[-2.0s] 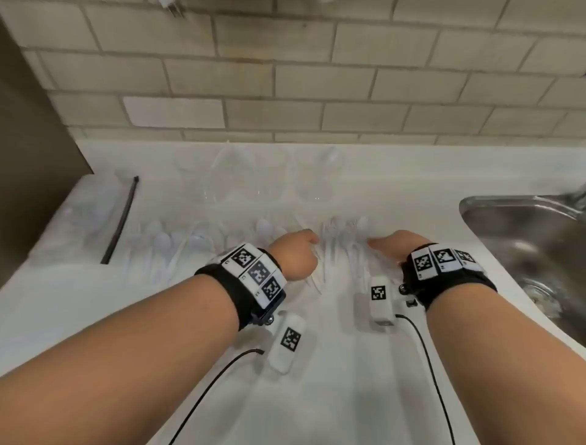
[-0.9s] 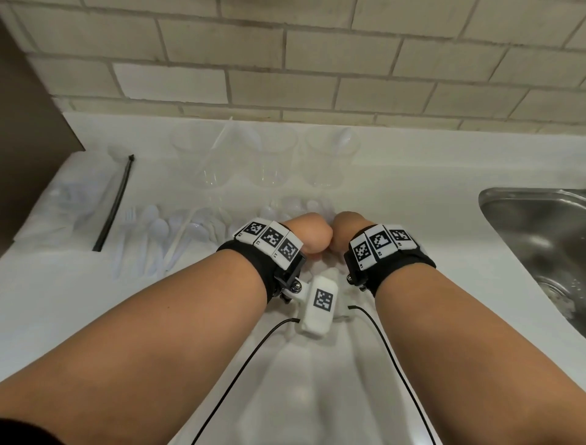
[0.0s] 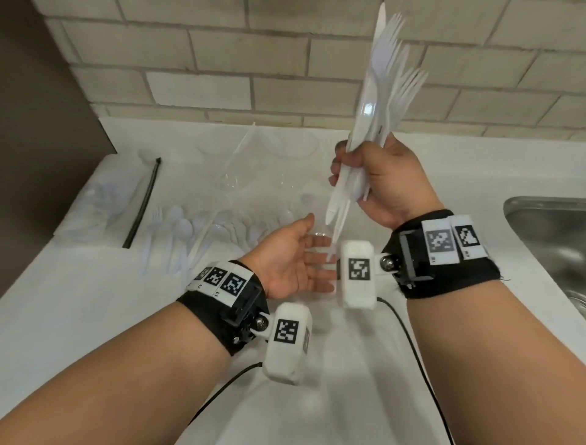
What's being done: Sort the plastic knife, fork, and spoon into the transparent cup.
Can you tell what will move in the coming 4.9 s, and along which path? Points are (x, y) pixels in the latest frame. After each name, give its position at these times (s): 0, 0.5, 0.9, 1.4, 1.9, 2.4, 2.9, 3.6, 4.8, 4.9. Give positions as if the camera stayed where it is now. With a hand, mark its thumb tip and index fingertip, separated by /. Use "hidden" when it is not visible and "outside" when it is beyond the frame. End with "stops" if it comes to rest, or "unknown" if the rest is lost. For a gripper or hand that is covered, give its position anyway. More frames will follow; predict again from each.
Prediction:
bunch of white plastic cutlery: (371, 124) (303, 160) (280, 171) (282, 145) (252, 168) (239, 172) (213, 176) (230, 179) (222, 170) (222, 171)
few white plastic knives: hidden hidden hidden hidden hidden hidden hidden (233, 172) (237, 141) (239, 136)
left hand: (316, 218)/(339, 244) (280, 206)/(309, 218) (258, 203)/(287, 209) (238, 189)/(281, 224) (271, 164)/(274, 170) (266, 183)/(274, 177) (226, 169)/(225, 169) (225, 155)/(252, 169) (234, 177)/(235, 175) (232, 178)/(235, 177)
right hand: (341, 161)/(345, 144) (276, 206)/(280, 185) (252, 212)/(254, 196) (251, 170)/(253, 169) (236, 206)/(225, 197) (228, 226)/(226, 225) (216, 148)/(225, 143) (231, 145)/(236, 160) (224, 135)/(230, 145) (228, 129)/(230, 141)

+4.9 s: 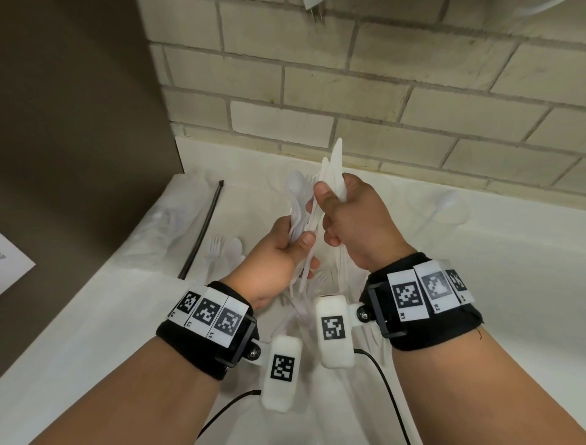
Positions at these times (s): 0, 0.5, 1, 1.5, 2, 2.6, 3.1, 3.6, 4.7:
bunch of white plastic cutlery: (299, 220) (283, 216) (237, 198) (255, 201) (281, 201) (286, 203) (292, 209) (279, 205) (294, 208)
few white plastic knives: (332, 193) (358, 141) (331, 111) (304, 174) stops
few white plastic forks: hidden hidden hidden hidden (298, 215) (315, 208) (329, 191) (336, 187) (338, 166)
left hand: (310, 231)/(311, 228) (291, 232)/(295, 227) (237, 209)/(247, 205) (255, 210)/(263, 210) (285, 213)/(295, 208) (289, 209)/(301, 212) (294, 213)/(307, 218) (285, 213)/(294, 224) (295, 222)/(297, 230)
right hand: (318, 181)/(318, 193) (348, 128)/(344, 131) (325, 104)/(319, 100) (311, 132)/(325, 120) (300, 187)/(306, 201) (313, 190)/(315, 202) (300, 184)/(306, 195) (331, 181)/(332, 185) (327, 164)/(324, 159)

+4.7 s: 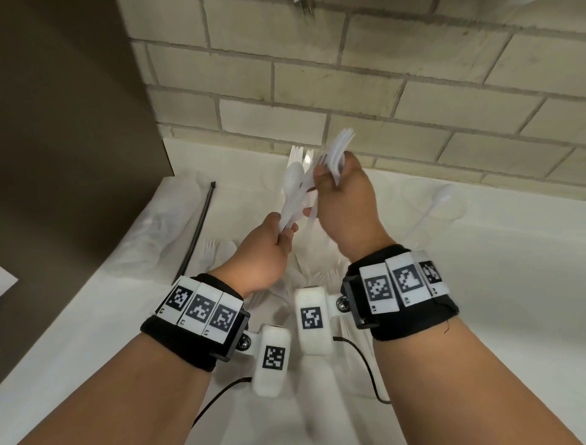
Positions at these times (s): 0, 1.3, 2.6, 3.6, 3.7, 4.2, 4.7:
bunch of white plastic cutlery: (289, 209) (328, 203) hidden (440, 215) stops
few white plastic forks: (333, 165) hidden (354, 198) stops
bunch of white plastic cutlery: (286, 294) (286, 294) (286, 294) (367, 310) (363, 307) (350, 294) (345, 293)
left hand: (291, 224)/(293, 232) (327, 212)/(336, 235) (323, 308)/(314, 258) (330, 306)/(333, 275) (326, 307)/(339, 279) (327, 305)/(342, 286) (316, 286)/(313, 265)
right hand: (321, 163)/(319, 158) (346, 156)/(345, 150) (434, 196)/(427, 199) (341, 321)/(377, 313) (329, 322)/(363, 305) (336, 325)/(355, 285) (346, 323)/(353, 299)

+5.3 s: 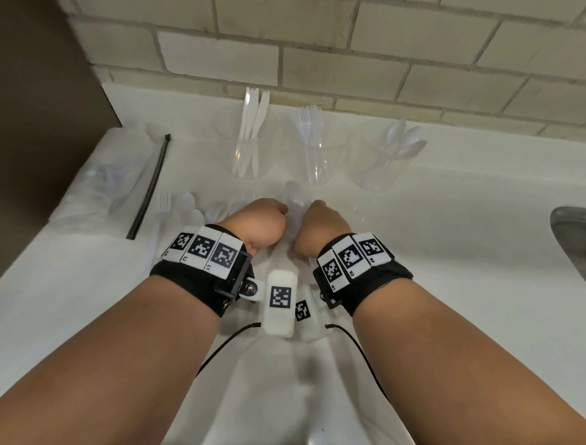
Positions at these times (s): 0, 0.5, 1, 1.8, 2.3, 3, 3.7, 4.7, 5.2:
bunch of white plastic cutlery: (294, 222) (293, 212) (321, 171) (298, 143) (289, 148) (256, 155) (212, 152) (218, 169) (213, 171)
few white plastic knives: hidden hidden hidden hidden hidden hidden hidden (254, 137) (246, 148)
left hand: (276, 220)/(286, 210) (274, 228)/(284, 204) (268, 192)/(273, 194) (272, 183)/(299, 189) (265, 171)/(290, 174) (287, 163)/(297, 171) (249, 158)/(242, 167) (256, 177)/(253, 189) (258, 187)/(259, 182)
right hand: (299, 252)/(314, 219) (303, 238)/(309, 212) (304, 199)/(307, 178) (267, 180)/(276, 162) (256, 193)/(255, 173) (244, 229)/(237, 209) (255, 131)/(275, 152) (237, 155)/(239, 157) (234, 162)/(240, 168)

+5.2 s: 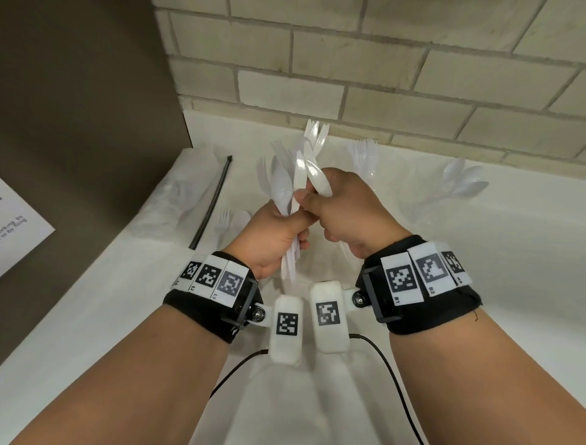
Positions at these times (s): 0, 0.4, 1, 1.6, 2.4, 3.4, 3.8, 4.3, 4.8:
bunch of white plastic cutlery: (286, 200) (282, 192) (253, 182) (259, 185) (273, 191) (274, 196) (276, 194) (280, 199) (280, 200)
few white plastic knives: (318, 182) (324, 169) (361, 62) (314, 142) stops
few white plastic forks: hidden hidden hidden hidden (288, 196) (303, 153) (347, 107) (318, 149) (321, 150)
left hand: (318, 215)/(321, 212) (318, 211)/(319, 200) (271, 188)/(264, 212) (276, 195)/(275, 216) (295, 186)/(305, 194) (295, 195)/(298, 206) (287, 198)/(295, 209) (293, 204)/(302, 208) (298, 206)/(302, 223)
right hand: (301, 191)/(307, 197) (313, 172)/(311, 171) (356, 74)/(377, 56) (310, 105)/(322, 84) (289, 169)/(293, 183) (301, 148)/(303, 157) (329, 99)/(336, 107) (295, 153)/(298, 158) (298, 149)/(310, 163)

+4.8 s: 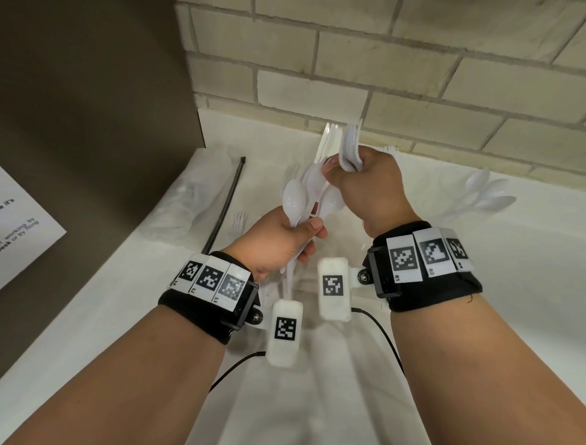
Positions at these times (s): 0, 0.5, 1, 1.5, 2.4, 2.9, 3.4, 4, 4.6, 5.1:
bunch of white plastic cutlery: (301, 209) (300, 213) (302, 215) (311, 214) (295, 203) (302, 207) (307, 217) (321, 223) (343, 221) (502, 140)
few white plastic forks: (350, 161) (402, 113) (340, 168) (339, 155) (425, 132) (394, 174) stops
left hand: (319, 217)/(324, 235) (311, 222)/(313, 235) (316, 220)/(319, 220) (321, 222)/(324, 229) (311, 196)/(320, 210) (325, 203)/(318, 220) (348, 237)/(341, 232) (355, 254)/(329, 251) (366, 270)/(350, 257) (304, 263)/(267, 217)
right hand: (323, 157)/(333, 171) (379, 106)/(401, 76) (312, 179)/(313, 168) (314, 163)/(311, 160) (394, 135)/(404, 133) (391, 124)/(418, 109) (322, 196)/(312, 186) (331, 199)/(321, 172) (321, 211)/(335, 189) (501, 131)/(528, 100)

